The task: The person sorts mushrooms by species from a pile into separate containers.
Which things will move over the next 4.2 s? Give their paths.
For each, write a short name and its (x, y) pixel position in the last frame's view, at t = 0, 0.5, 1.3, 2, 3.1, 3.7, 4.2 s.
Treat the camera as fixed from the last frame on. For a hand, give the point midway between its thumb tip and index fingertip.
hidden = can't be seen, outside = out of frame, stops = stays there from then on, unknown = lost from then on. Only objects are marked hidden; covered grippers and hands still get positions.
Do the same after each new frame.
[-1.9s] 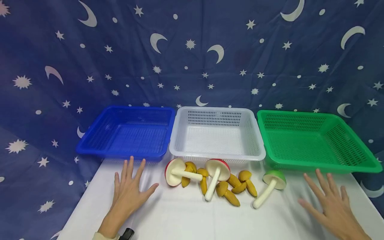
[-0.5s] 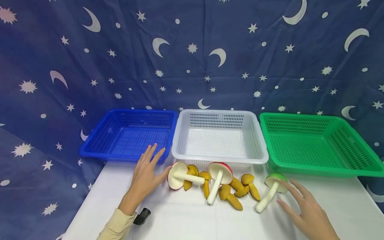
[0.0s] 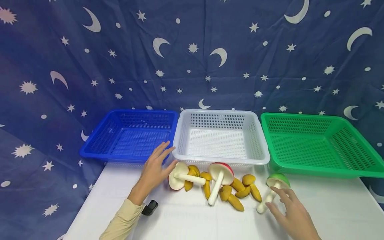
green-capped mushroom with white stem: (274, 189) (274, 189) (275, 186) (284, 183) (295, 153) (292, 141) (291, 138)
right hand: (267, 194) (263, 196) (270, 200) (281, 198) (295, 172) (292, 156) (290, 150)

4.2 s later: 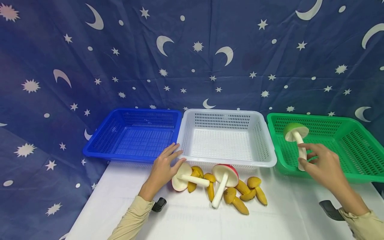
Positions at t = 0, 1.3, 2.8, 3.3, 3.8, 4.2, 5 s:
green-capped mushroom with white stem: (299, 140) (288, 141) (285, 148) stops
right hand: (298, 153) (289, 150) (288, 152) (290, 155) (285, 163) (280, 172) (268, 186)

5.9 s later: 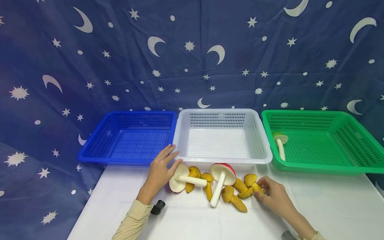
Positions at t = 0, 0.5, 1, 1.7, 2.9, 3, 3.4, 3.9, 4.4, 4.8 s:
yellow-brown mushroom: (254, 185) (259, 183) (261, 182) (260, 176) (253, 151) (253, 150) (249, 145) (247, 142) (244, 142) (242, 143)
right hand: (255, 189) (260, 187) (262, 186) (263, 181) (256, 156) (255, 155) (252, 149) (249, 146) (245, 145) (244, 146)

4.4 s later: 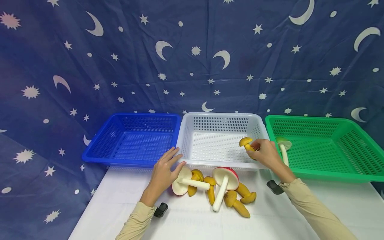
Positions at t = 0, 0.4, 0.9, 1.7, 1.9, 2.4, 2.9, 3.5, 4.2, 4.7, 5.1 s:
yellow-brown mushroom: (248, 145) (246, 147) (244, 149) (245, 154) stops
right hand: (249, 149) (247, 150) (246, 152) (246, 151) (246, 151) (248, 154) (250, 165) (249, 179) (245, 187) (240, 190) (243, 191)

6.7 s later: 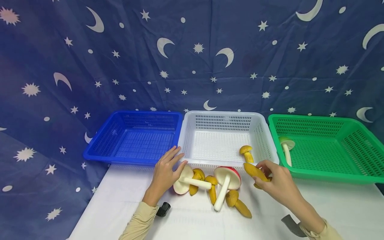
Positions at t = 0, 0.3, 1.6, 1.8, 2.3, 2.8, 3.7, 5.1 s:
yellow-brown mushroom: (256, 173) (254, 166) (240, 147) (238, 148) (235, 150) (235, 157) stops
right hand: (255, 173) (253, 165) (240, 146) (237, 146) (234, 149) (235, 150) (241, 153) (245, 195)

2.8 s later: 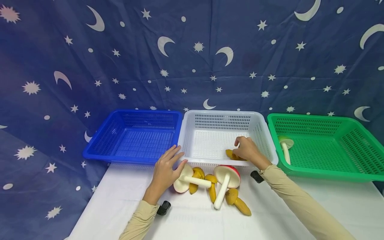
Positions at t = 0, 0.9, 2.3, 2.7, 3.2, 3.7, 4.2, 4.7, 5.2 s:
yellow-brown mushroom with dark-spotted cap: (237, 201) (237, 201) (237, 201) (237, 201) (238, 202) (237, 203) (240, 202) (242, 192) (241, 177)
right hand: (235, 149) (241, 152) (245, 193) (240, 205) (237, 208) (238, 209) (242, 207) (244, 197) (243, 183)

